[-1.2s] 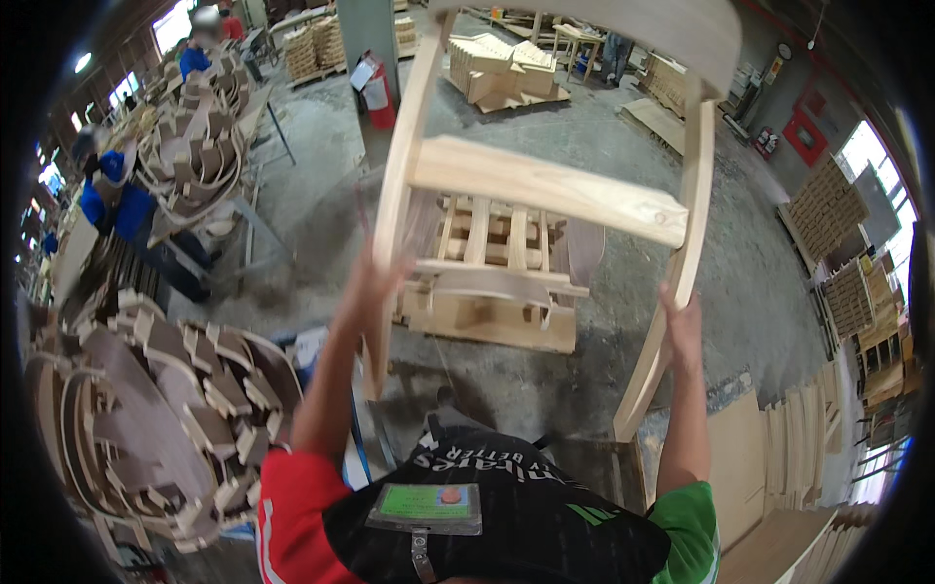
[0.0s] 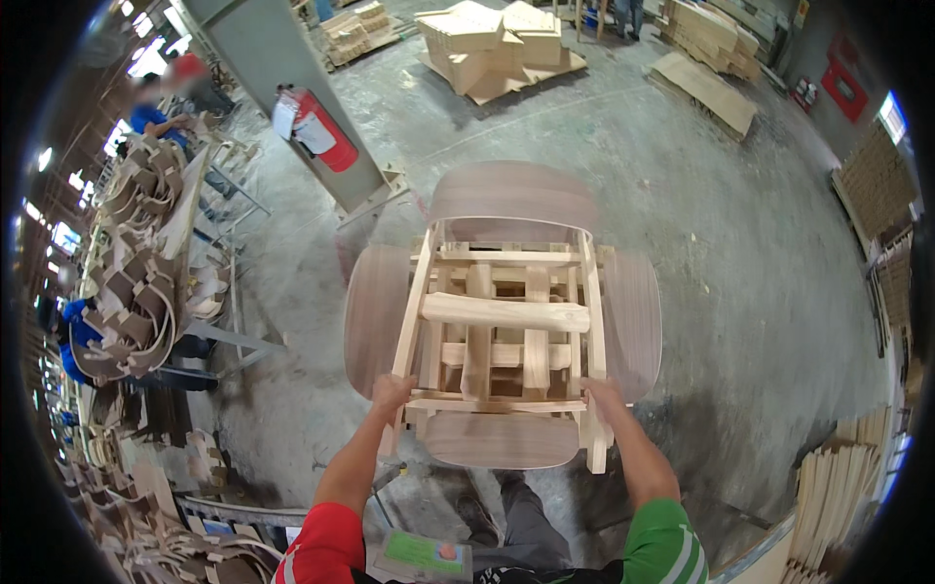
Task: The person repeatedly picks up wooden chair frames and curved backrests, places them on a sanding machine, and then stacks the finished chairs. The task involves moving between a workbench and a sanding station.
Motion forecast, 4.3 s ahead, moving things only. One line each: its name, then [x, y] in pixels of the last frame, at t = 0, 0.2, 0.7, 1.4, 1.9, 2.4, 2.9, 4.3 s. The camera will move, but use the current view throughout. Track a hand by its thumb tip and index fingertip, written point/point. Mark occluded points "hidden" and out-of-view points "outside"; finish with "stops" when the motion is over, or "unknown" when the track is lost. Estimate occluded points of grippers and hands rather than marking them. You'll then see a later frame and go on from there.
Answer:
wooden chair frame with curved backrest: [505, 311] [512, 288] [509, 286] [503, 287] [502, 289] [492, 297] [479, 307] [457, 421]
left hand: [416, 375]/[410, 383] [423, 368]/[414, 376] [427, 359]/[414, 360] [427, 404]/[410, 394] [429, 408]/[412, 398] [431, 409]/[410, 396] [433, 406]/[413, 395] outside
right hand: [578, 376]/[581, 377] [577, 366]/[582, 365] [573, 390]/[588, 385] [574, 420]/[593, 403] [578, 418]/[595, 399] [580, 414]/[595, 397] [580, 412]/[597, 395] [466, 566]/[474, 564]

